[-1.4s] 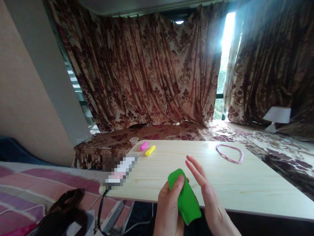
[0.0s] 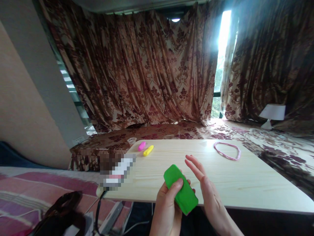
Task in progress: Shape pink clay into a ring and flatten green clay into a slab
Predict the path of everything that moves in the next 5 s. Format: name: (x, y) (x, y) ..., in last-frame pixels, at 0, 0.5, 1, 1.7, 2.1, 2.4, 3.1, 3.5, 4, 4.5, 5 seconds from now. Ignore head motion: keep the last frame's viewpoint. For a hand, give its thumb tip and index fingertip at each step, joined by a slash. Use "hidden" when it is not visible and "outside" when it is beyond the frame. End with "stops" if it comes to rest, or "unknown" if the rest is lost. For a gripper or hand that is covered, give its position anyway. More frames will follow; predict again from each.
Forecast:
green clay slab: (181, 190) (182, 190) (179, 189) (191, 214) (190, 212) (191, 217) (192, 212) (193, 212) (191, 215) (190, 215) (181, 188)
left hand: (181, 178)/(183, 177) (181, 178)/(183, 173) (178, 179)/(177, 178) (187, 196)/(188, 193) (192, 199)/(195, 199) (194, 201)/(198, 205) (196, 197)/(198, 203) (196, 195)/(201, 198) (194, 193)/(198, 194) (194, 193)/(198, 194) (179, 178)/(181, 173)
right hand: (200, 179)/(186, 164) (192, 177)/(180, 166) (194, 184)/(188, 176) (195, 199)/(187, 195) (195, 190)/(192, 191) (192, 190)/(194, 196) (199, 178)/(183, 181) (198, 177)/(180, 186) (193, 181)/(176, 190) (194, 180)/(174, 188) (195, 182)/(189, 166)

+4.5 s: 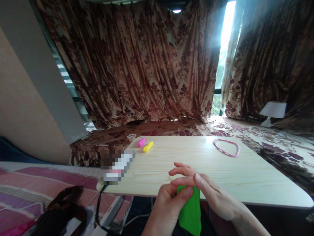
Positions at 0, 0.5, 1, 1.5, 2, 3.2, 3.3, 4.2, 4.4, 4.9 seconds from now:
green clay slab: (190, 209) (181, 183) (186, 189) (185, 193) (184, 196) (177, 185) (178, 185) (180, 190) (183, 190) (179, 185)
left hand: (194, 188)/(197, 189) (179, 173)/(181, 169) (172, 171)/(179, 169) (177, 175)/(179, 167) (180, 175)/(182, 167) (174, 171)/(175, 163) (175, 172)/(177, 163) (179, 176)/(182, 167) (180, 175)/(180, 165) (174, 173)/(178, 163)
right hand: (194, 175)/(174, 183) (195, 177)/(189, 162) (190, 178)/(187, 181) (196, 180)/(183, 167) (192, 186)/(180, 169) (206, 176)/(191, 158) (208, 177)/(191, 158) (208, 175)/(189, 153) (215, 165)/(194, 144) (221, 173)/(201, 148)

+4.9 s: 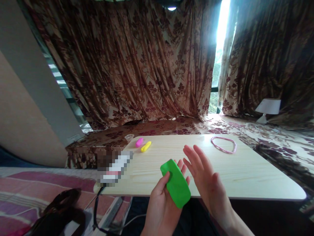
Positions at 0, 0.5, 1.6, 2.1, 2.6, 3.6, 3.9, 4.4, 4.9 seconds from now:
green clay slab: (176, 184) (178, 185) (181, 188) (183, 189) (175, 184) (181, 174) (182, 175) (186, 174) (184, 173)
left hand: (171, 172)/(175, 161) (180, 178)/(176, 163) (181, 179)/(181, 165) (181, 176)/(186, 168) (173, 173)/(172, 165) (181, 181)/(183, 167) (184, 185)/(185, 170) (190, 186)/(189, 168) (175, 169)/(174, 162)
right hand: (216, 170)/(196, 146) (214, 175)/(190, 150) (214, 165)/(192, 147) (212, 161)/(191, 146) (193, 172)/(188, 169) (193, 178)/(186, 167) (188, 187)/(182, 174) (204, 182)/(195, 170) (202, 170)/(195, 162)

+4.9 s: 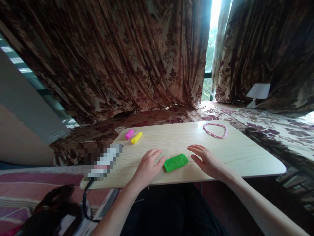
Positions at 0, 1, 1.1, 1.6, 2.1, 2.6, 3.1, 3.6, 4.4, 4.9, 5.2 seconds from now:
green clay slab: (176, 163) (179, 164) (179, 166) (177, 169) (181, 166) (193, 157) (227, 154) (187, 154) (176, 158) stops
left hand: (166, 160)/(166, 152) (171, 150)/(173, 154) (171, 149)/(173, 154) (175, 150)/(174, 155) (175, 156)/(176, 154) (186, 145)/(186, 143) (212, 141)/(211, 138) (180, 146)/(179, 145) (167, 149)/(166, 145) (165, 156)/(164, 152) (165, 157)/(164, 153)
right hand: (193, 158)/(187, 151) (183, 157)/(183, 168) (183, 159)/(185, 171) (182, 164)/(187, 176) (187, 158)/(179, 158) (197, 156)/(193, 150) (231, 149)/(227, 145) (189, 148)/(186, 146) (182, 150)/(180, 146) (188, 153)/(186, 149) (186, 153)/(185, 149)

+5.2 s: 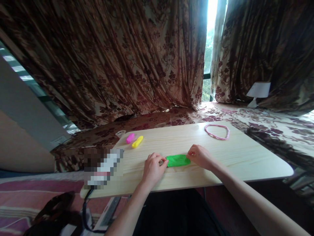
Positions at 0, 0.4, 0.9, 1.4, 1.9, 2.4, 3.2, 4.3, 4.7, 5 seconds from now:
green clay slab: (178, 160) (178, 160) (179, 160) (177, 160) (177, 159) (176, 159) (177, 160) (176, 160) (171, 152) (171, 156)
left hand: (166, 160)/(164, 155) (166, 160)/(165, 155) (169, 161)/(173, 154) (174, 167)/(176, 154) (175, 165)/(176, 154) (172, 162)/(174, 154) (166, 163)/(167, 154) (168, 156)/(168, 151) (167, 148)/(168, 145) (169, 149)/(171, 147)
right hand: (187, 155)/(186, 150) (186, 155)/(184, 151) (182, 156)/(180, 151) (185, 168)/(179, 155) (182, 166)/(177, 156) (180, 167)/(174, 155) (187, 167)/(182, 155) (186, 155)/(183, 151) (179, 160)/(177, 157) (177, 157)/(175, 155)

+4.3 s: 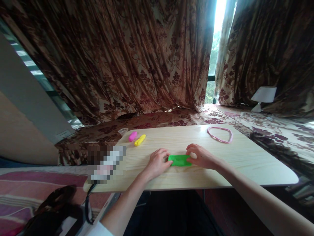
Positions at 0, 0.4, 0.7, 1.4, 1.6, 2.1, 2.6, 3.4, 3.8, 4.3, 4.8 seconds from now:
green clay slab: (180, 160) (175, 152) (175, 156) (178, 163) (178, 160) stops
yellow clay stick: (140, 140) (140, 140) (140, 140) (140, 140) (140, 140) (140, 140) (140, 140) (139, 137) (165, 163) (162, 170) (162, 170)
left hand: (170, 156)/(171, 151) (170, 148)/(171, 145) (172, 149)/(174, 147) (179, 153)/(179, 150) (174, 155)/(175, 149) (175, 161)/(177, 153) (171, 157)/(171, 151) (146, 136)/(144, 134) (165, 163)/(170, 156) (174, 163)/(178, 164) (170, 159)/(174, 167)
right hand: (188, 156)/(185, 152) (182, 161)/(179, 157) (180, 157)/(178, 155) (185, 157)/(184, 153) (187, 159)/(184, 153) (186, 166)/(183, 155) (189, 166)/(186, 157) (187, 152)/(183, 149) (179, 159)/(173, 150) (175, 163)/(169, 162) (175, 162)/(169, 157)

